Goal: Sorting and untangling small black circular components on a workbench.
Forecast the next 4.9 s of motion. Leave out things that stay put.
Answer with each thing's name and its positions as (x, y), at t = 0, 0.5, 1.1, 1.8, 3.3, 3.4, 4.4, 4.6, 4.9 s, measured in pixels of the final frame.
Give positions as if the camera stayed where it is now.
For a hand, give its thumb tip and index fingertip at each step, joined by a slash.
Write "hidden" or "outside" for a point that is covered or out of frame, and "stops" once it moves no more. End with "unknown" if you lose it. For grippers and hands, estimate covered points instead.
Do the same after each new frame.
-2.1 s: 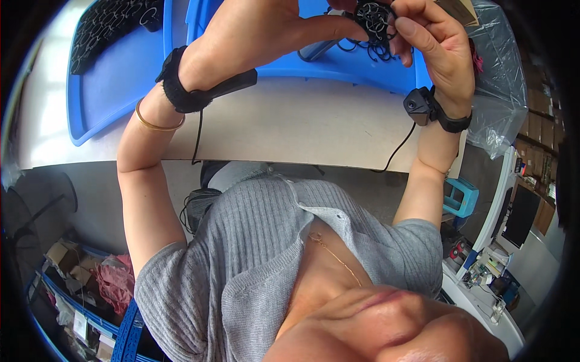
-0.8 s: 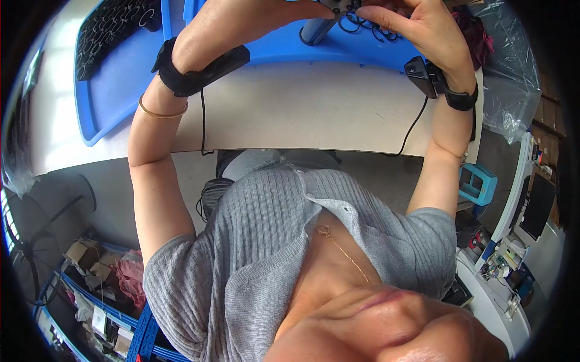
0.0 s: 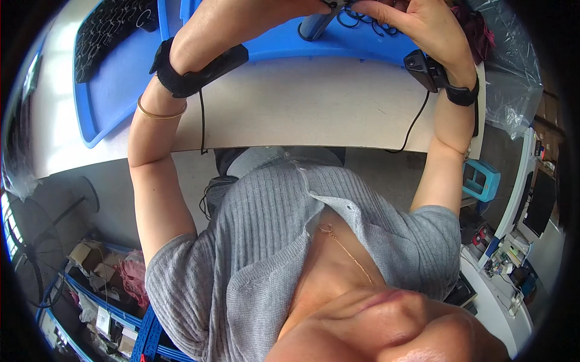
left hand: (322, 4)/outside (320, 4)/outside (324, 6)/outside (321, 6)/outside (345, 6)/outside (340, 6)/outside outside stops
right hand: (359, 6)/outside (358, 7)/outside (357, 8)/outside (355, 9)/outside outside outside outside outside outside

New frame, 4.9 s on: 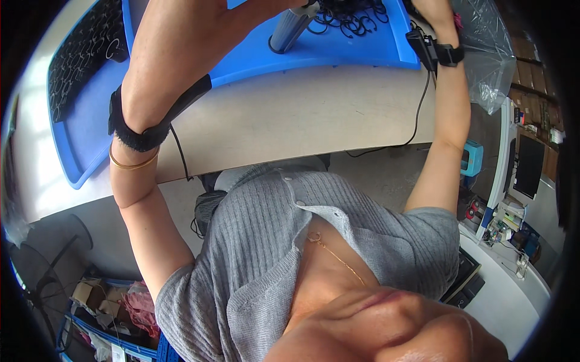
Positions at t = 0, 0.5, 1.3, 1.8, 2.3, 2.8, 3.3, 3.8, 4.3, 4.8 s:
bunch of small black rings: hidden hidden (418, 8) (328, 5) (330, 2) (331, 7) (321, 10) (319, 11) stops
left hand: (304, 2)/outside (296, 2)/outside outside (307, 1)/outside (312, 1)/outside (306, 12)/outside (303, 18)/outside (293, 17)/outside stops
right hand: outside outside outside (348, 7)/outside outside outside (333, 7)/outside (333, 12)/outside (332, 14)/outside (334, 16)/outside

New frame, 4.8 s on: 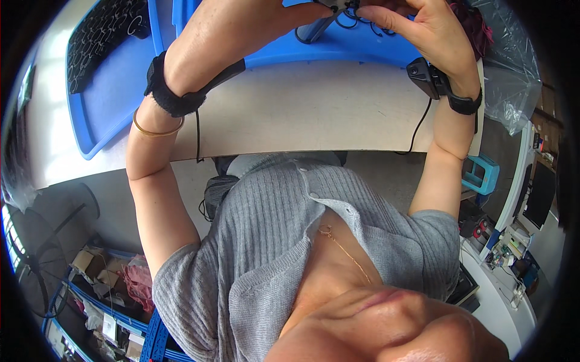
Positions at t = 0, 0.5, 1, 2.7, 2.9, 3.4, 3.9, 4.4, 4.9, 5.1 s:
bunch of small black rings: (349, 6) (348, 7) (351, 8) (362, 10) hidden hidden hidden hidden hidden hidden
left hand: (319, 6)/outside (320, 11)/outside (322, 8)/outside (336, 3)/outside (341, 13)/outside outside outside outside outside outside
right hand: (366, 11)/outside (362, 12)/outside (365, 11)/outside outside outside (462, 32)/(464, 37) outside outside outside (355, 7)/outside

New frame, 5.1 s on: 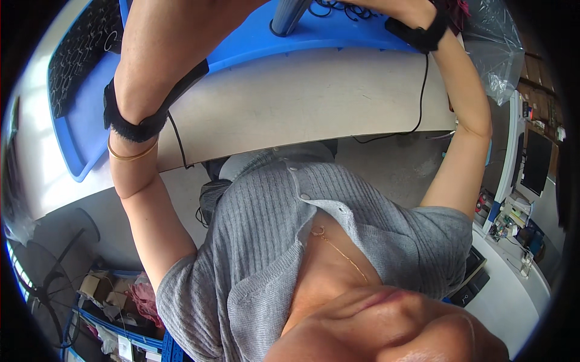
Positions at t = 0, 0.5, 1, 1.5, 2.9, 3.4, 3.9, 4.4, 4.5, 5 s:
bunch of small black rings: hidden (346, 13) (357, 12) (356, 10) hidden outside outside outside outside outside
left hand: outside outside outside outside outside outside outside outside outside (285, 3)/outside
right hand: outside (333, 13)/outside (353, 3)/outside (352, 10)/(346, 0) outside outside outside outside outside outside

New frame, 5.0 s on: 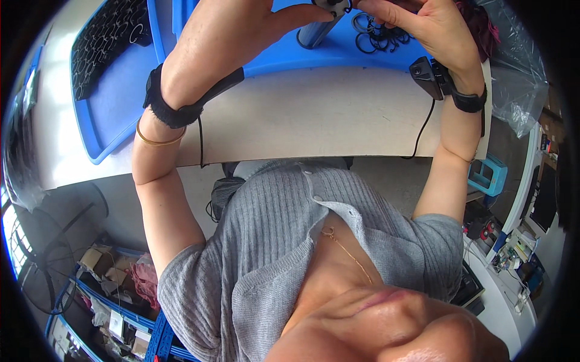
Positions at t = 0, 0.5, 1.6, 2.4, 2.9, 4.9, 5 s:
bunch of small black rings: hidden hidden (376, 37) (387, 31) hidden (359, 8) (359, 8)
left hand: (327, 16)/outside (321, 16)/outside (327, 12)/outside (327, 10)/outside (323, 4)/outside outside outside
right hand: (360, 2)/outside (360, 7)/outside (368, 24)/(361, 7) (378, 22)/(391, 12) (402, 4)/(408, 4) outside outside

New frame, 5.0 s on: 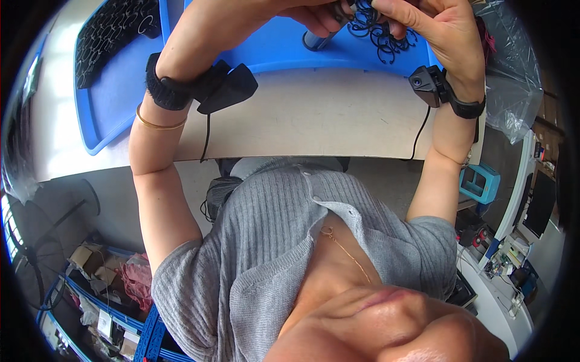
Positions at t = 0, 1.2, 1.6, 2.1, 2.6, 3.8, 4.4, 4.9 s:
bunch of small black rings: (364, 13) (370, 14) (376, 15) (398, 18) (393, 19) (379, 20) (352, 16) (351, 15)
left hand: outside outside (352, 2)/outside (336, 11)/outside (333, 16)/outside (350, 22)/outside (332, 19)/outside (330, 14)/outside
right hand: (374, 0)/outside outside outside outside outside outside (366, 32)/(364, 22) (369, 27)/(366, 23)

